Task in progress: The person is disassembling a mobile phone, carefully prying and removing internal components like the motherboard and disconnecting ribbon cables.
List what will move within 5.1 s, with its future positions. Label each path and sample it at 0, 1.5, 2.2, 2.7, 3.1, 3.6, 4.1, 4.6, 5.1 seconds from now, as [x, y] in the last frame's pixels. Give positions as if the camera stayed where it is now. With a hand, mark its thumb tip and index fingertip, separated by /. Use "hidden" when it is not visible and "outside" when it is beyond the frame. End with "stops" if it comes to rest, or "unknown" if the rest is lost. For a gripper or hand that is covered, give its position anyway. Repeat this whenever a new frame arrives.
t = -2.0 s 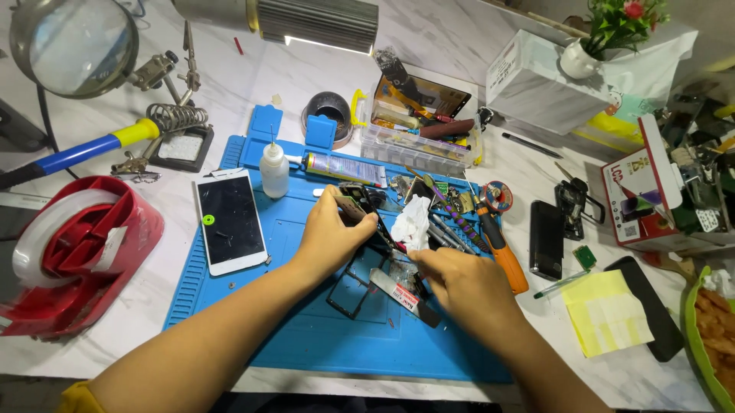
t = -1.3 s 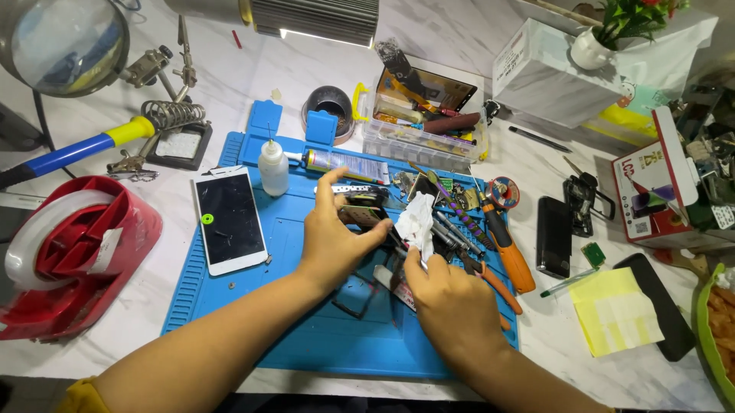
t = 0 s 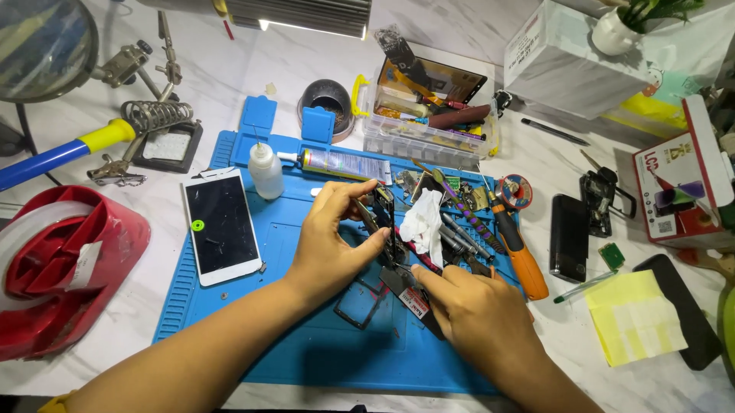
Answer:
partly disassembled small phone: [380, 220] [377, 218] [393, 234] [403, 235] [410, 238] [406, 234] [393, 226] [379, 221] [375, 219]
silver precision screwdriver: [411, 270] [410, 263] [417, 261] [421, 260] [422, 260] [421, 256] [418, 254] [415, 268] [412, 259]
left hand: [384, 230]/[376, 182] [387, 229]/[367, 177] [396, 252]/[396, 202] [396, 259]/[405, 202] [401, 264]/[411, 206] [401, 259]/[406, 195] [394, 243]/[383, 183] [387, 238]/[373, 180] [386, 232]/[364, 177]
right hand: [427, 295]/[416, 272] [436, 284]/[419, 265] [426, 286]/[416, 285] [435, 266]/[431, 268] [434, 261]/[433, 265] [427, 256]/[437, 257] [432, 261]/[434, 262] [457, 292]/[446, 295] [452, 290]/[439, 294]

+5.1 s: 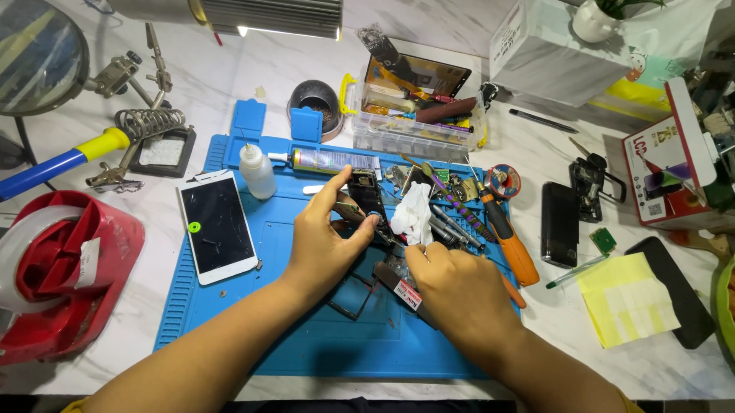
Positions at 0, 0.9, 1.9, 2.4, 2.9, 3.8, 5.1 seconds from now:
partly disassembled small phone: [363, 206] [356, 204] [348, 203] [369, 217] [376, 235] [392, 246] [394, 242]
silver precision screwdriver: [402, 244] hidden [395, 230] [417, 244] [416, 242] [415, 240] [418, 231]
left hand: [374, 219]/[351, 167] [360, 213]/[339, 167] [348, 207]/[328, 170] [372, 229]/[356, 183] [386, 231]/[375, 246] [384, 231]/[382, 235] [394, 242]/[381, 237]
right hand: [440, 272]/[428, 276] [414, 241]/[412, 244] [410, 235]/[413, 236] [436, 236]/[442, 250] [413, 239]/[412, 257] [417, 241]/[434, 238] [418, 227]/[426, 223]

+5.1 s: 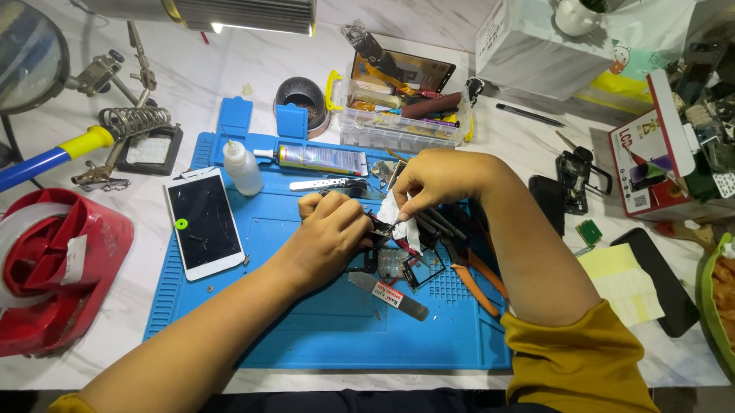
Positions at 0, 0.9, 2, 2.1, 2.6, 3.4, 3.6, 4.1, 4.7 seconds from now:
partly disassembled small phone: [374, 232] [369, 234] [361, 228] [360, 230] [361, 233] [364, 243] [360, 224] [363, 216] [365, 226]
silver precision screwdriver: [399, 221] [397, 234] [397, 232] [394, 236] [396, 245] [398, 254] [401, 208] [378, 192] [373, 196]
left hand: [374, 232]/[362, 228] [367, 241]/[360, 225] [362, 227]/[352, 223] [361, 229]/[353, 223] [359, 230]/[355, 225] [362, 240]/[359, 234] [351, 212]/[359, 213] [358, 219]/[361, 200] [368, 232]/[362, 184]
right hand: [398, 217]/[407, 213] [425, 229]/[422, 239] [419, 247]/[426, 240] [416, 249]/[424, 244] [421, 259]/[423, 252] [423, 270]/[424, 259] [402, 237]/[418, 215] [362, 249]/[386, 217] [367, 257]/[375, 223]

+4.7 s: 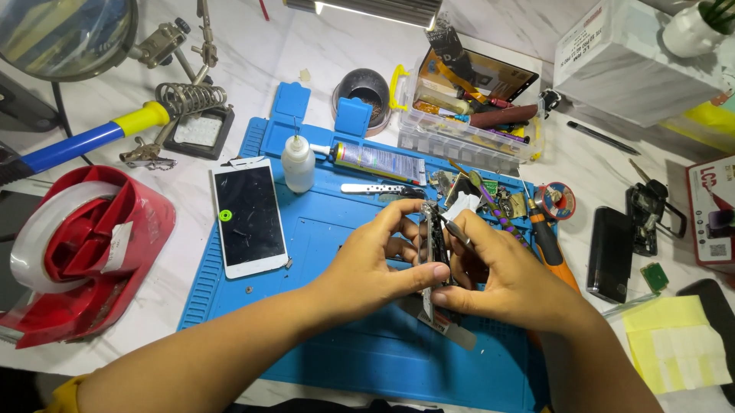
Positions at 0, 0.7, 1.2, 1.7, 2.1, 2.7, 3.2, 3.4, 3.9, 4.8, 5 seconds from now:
partly disassembled small phone: [433, 258] [434, 270] [440, 266] [443, 273] [399, 206] [414, 228] [431, 267] [438, 285] [418, 242] [416, 220] [417, 219]
silver precision screwdriver: [456, 232] [465, 246] [461, 244] [457, 242] [455, 241] [445, 251] stops
orange-handled cutting pliers: [525, 329] [525, 329] [525, 329] [525, 329] [525, 329] [526, 308] [593, 311] [631, 335] [523, 262] [486, 232] [486, 233]
left hand: [443, 272]/[432, 208] [453, 294]/[429, 228] [448, 304]/[435, 224] [450, 299]/[439, 228] [407, 233]/[401, 176] [414, 252]/[425, 194] [425, 288]/[443, 237] [434, 304]/[454, 253] [418, 264]/[424, 205] [403, 229]/[417, 192] [400, 229]/[418, 192]
right hand: [430, 295]/[441, 254] [439, 300]/[429, 259] [440, 309]/[424, 263] [440, 300]/[438, 270] [448, 260]/[448, 244] [513, 336]/[533, 300] [604, 327]/[576, 300] [666, 343]/[631, 360] [504, 274]/[507, 268] [485, 250]/[495, 243] [487, 250]/[490, 240]

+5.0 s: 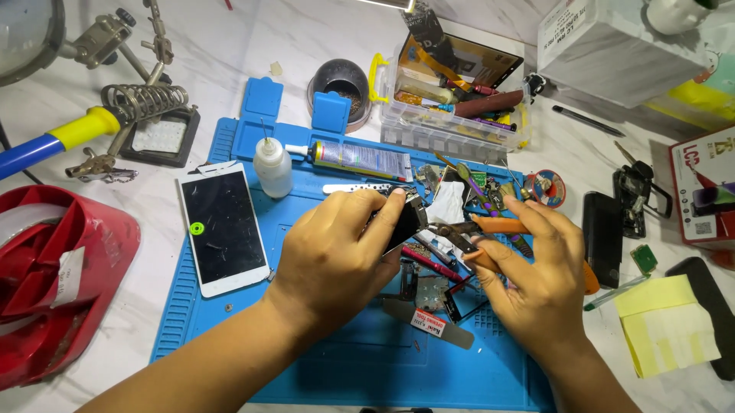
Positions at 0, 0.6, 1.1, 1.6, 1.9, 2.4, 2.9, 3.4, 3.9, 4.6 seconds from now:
partly disassembled small phone: [401, 223] [396, 220] [369, 289] [389, 233] [392, 228] [397, 232] [397, 227] [396, 228] [399, 226] [352, 329]
orange-handled cutting pliers: [475, 237] [464, 248] [427, 306] [487, 246] [474, 247] [548, 258] [468, 247] [464, 244] [456, 255] [404, 353]
left hand: [383, 235]/[400, 193] [375, 235]/[392, 192] [341, 314]/[383, 284] [381, 255]/[395, 202] [388, 254]/[394, 200] [395, 259]/[401, 202] [384, 239]/[395, 198] [384, 244]/[392, 197] [378, 239]/[394, 203] [326, 353]/[366, 312]
right hand: [476, 249]/[479, 239] [461, 262]/[469, 254] [437, 320]/[459, 316] [490, 261]/[496, 249] [496, 265]/[470, 247] [600, 287]/[559, 320] [470, 270]/[479, 277] [461, 262]/[469, 257] [453, 268]/[479, 285] [418, 360]/[446, 355]

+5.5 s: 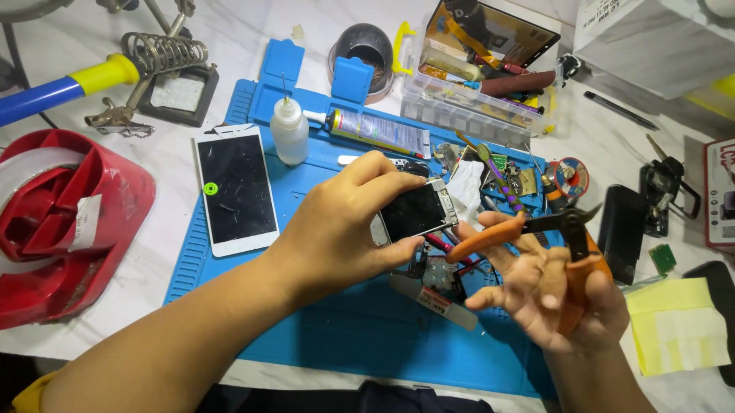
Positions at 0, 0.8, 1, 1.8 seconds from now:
orange-handled cutting pliers: [551, 239] [574, 245] [596, 258] [510, 235]
left hand: [416, 243]/[422, 183] [419, 235]/[418, 184] [422, 235]/[419, 182] [415, 229]/[419, 181]
right hand: [596, 280]/[547, 308] [610, 292]/[565, 312] [642, 309]/[585, 328] [495, 269]/[490, 272]

